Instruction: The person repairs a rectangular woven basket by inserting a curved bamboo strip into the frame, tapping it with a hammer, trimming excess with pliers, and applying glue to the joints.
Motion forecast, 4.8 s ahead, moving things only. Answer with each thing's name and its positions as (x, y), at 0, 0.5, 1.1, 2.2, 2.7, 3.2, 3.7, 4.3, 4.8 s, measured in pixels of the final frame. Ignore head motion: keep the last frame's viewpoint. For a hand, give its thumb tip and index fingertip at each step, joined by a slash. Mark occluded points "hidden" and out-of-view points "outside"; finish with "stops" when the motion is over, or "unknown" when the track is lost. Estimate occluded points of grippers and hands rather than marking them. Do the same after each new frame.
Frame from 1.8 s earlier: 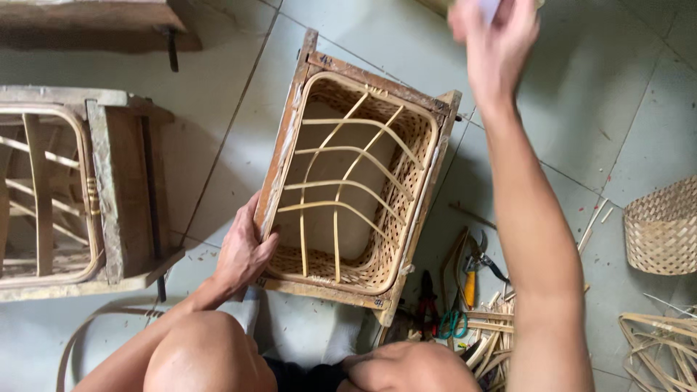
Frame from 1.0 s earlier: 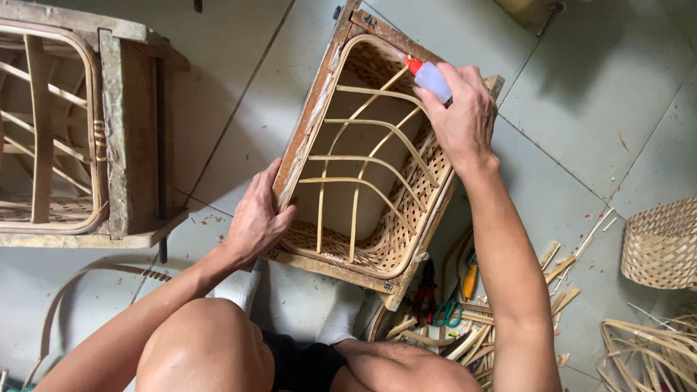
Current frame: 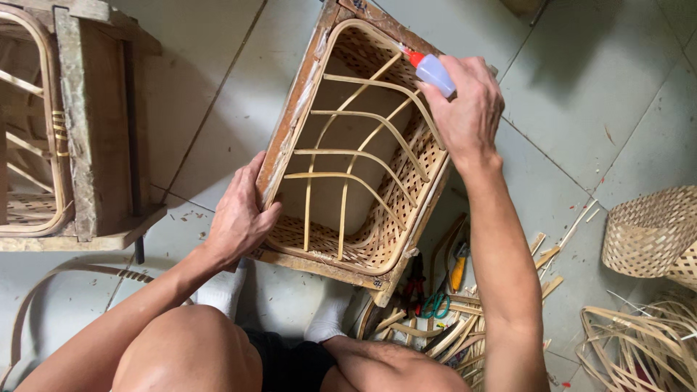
small glue bottle with red nozzle: (432, 72) (454, 87) (484, 107) (497, 133) (497, 131) (461, 176) (460, 171) (447, 191) (443, 202)
right hand: (422, 86)/(439, 62) (439, 98)/(457, 75) (466, 115)/(484, 93) (485, 139)/(506, 123) (484, 139)/(504, 122) (473, 176)/(451, 177) (473, 165)/(451, 173) (456, 190)/(440, 195) (450, 201)/(433, 206)

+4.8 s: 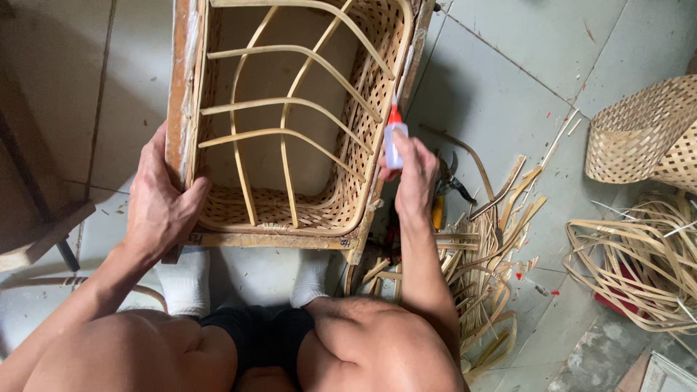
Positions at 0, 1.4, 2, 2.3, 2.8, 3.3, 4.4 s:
small glue bottle with red nozzle: (395, 142) (390, 167) (378, 190) (379, 192) (376, 210) (371, 230) (369, 246)
rectangular woven basket in wooden mold frame: (294, 102) (293, 111) (288, 111) (287, 114) (290, 115) (289, 120) (287, 133)
left hand: (200, 181)/(167, 121) (200, 179)/(166, 119) (198, 177)/(164, 118) (199, 178)/(165, 119) (202, 177)/(166, 118) (201, 175)/(168, 120) (217, 231)/(169, 163)
right hand: (401, 140)/(387, 149) (395, 167)/(384, 170) (382, 188)/(372, 193) (383, 193)/(374, 199) (381, 208)/(373, 216) (375, 228)/(366, 236) (364, 254)/(377, 234)

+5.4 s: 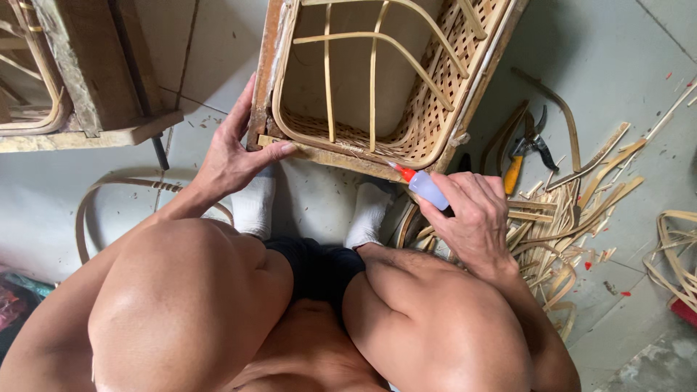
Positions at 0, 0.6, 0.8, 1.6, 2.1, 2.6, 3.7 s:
small glue bottle with red nozzle: (427, 188) (408, 184) (389, 177) (361, 170) (345, 166) (334, 67) outside
rectangular woven basket in wooden mold frame: (376, 57) (379, 53) (380, 46) (378, 35) (381, 30) (383, 26) (384, 47)
left hand: (292, 151)/(254, 73) (289, 152)/(253, 77) (288, 152)/(252, 77) (289, 158)/(252, 84) (289, 160)/(251, 86) (283, 148)/(254, 89) (282, 140)/(253, 90)
right hand: (420, 198)/(433, 177) (399, 194)/(409, 170) (383, 189)/(393, 164) (359, 182)/(365, 156) (343, 177)/(349, 153) (343, 71)/(332, 46) outside

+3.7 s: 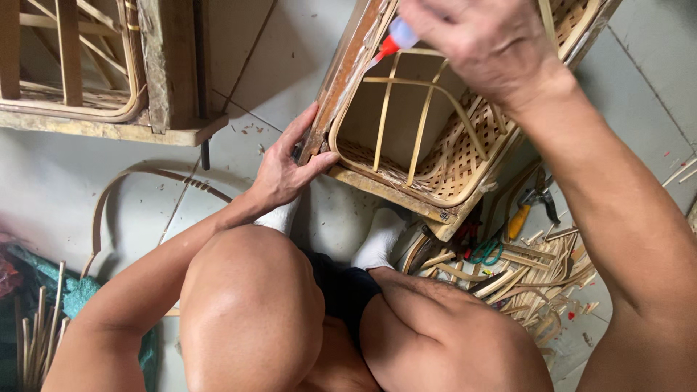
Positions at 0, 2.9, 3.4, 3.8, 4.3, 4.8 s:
small glue bottle with red nozzle: (402, 34) hidden hidden hidden outside outside
rectangular woven basket in wooden mold frame: (446, 93) (455, 56) (459, 52) (460, 54) (453, 57) (454, 56)

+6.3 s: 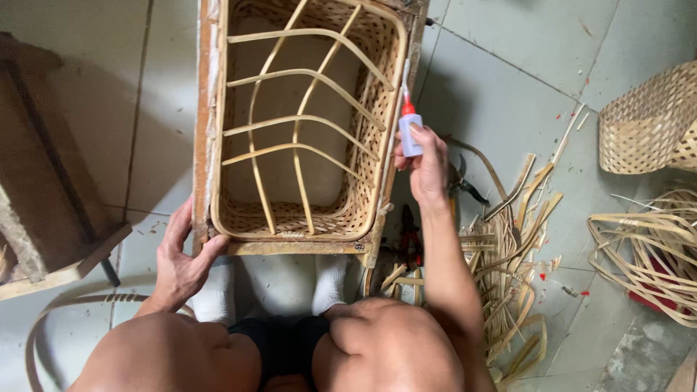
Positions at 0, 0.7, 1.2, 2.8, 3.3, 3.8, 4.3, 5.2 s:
small glue bottle with red nozzle: (411, 131) (395, 207) (390, 209) hidden hidden (300, 29) (342, 255) (354, 263)
rectangular woven basket in wooden mold frame: (307, 115) (307, 125) (300, 126) (292, 124) (293, 123) (293, 126) (302, 146) (305, 156)
left hand: (225, 238)/(200, 197) (224, 235)/(200, 193) (227, 232)/(199, 189) (216, 215)/(201, 181) (214, 215)/(200, 180) (215, 213)/(199, 178) (214, 224)/(197, 179) (226, 246)/(199, 197)
right hand: (414, 130)/(400, 135) (395, 209)/(390, 204) (391, 208)/(388, 206) unknown

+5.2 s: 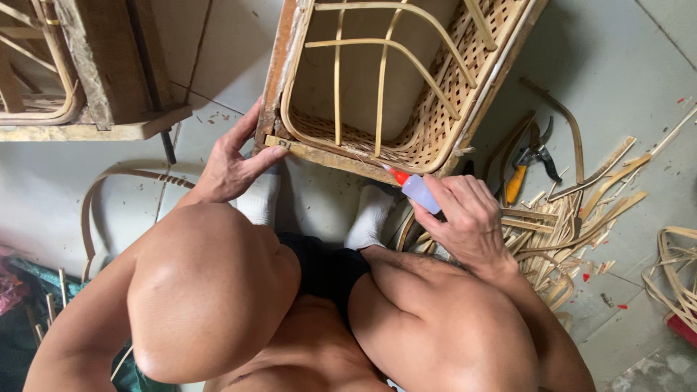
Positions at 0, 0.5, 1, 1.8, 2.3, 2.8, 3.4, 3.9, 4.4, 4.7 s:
small glue bottle with red nozzle: (419, 192) (472, 186) (454, 171) (553, 42) (549, 30) (549, 30) (549, 30) hidden hidden hidden
rectangular woven basket in wooden mold frame: (394, 59) (390, 52) (396, 46) (405, 25) (387, 18) outside outside (419, 38) (411, 55) (408, 52)
left hand: (284, 152)/(265, 95) (278, 149)/(262, 98) (278, 152)/(268, 103) outside outside outside (277, 139)/(273, 107) (316, 174)/(294, 62) (387, 171)/(414, 130) (397, 173)/(421, 129)
right hand: (418, 202)/(427, 176) (462, 194)/(462, 182) (449, 173)/(438, 178) (565, 36)/(546, 34) outside outside (394, 171)/(396, 163) (484, 206)/(481, 200) (443, 233)/(448, 226) (461, 251)/(470, 253)

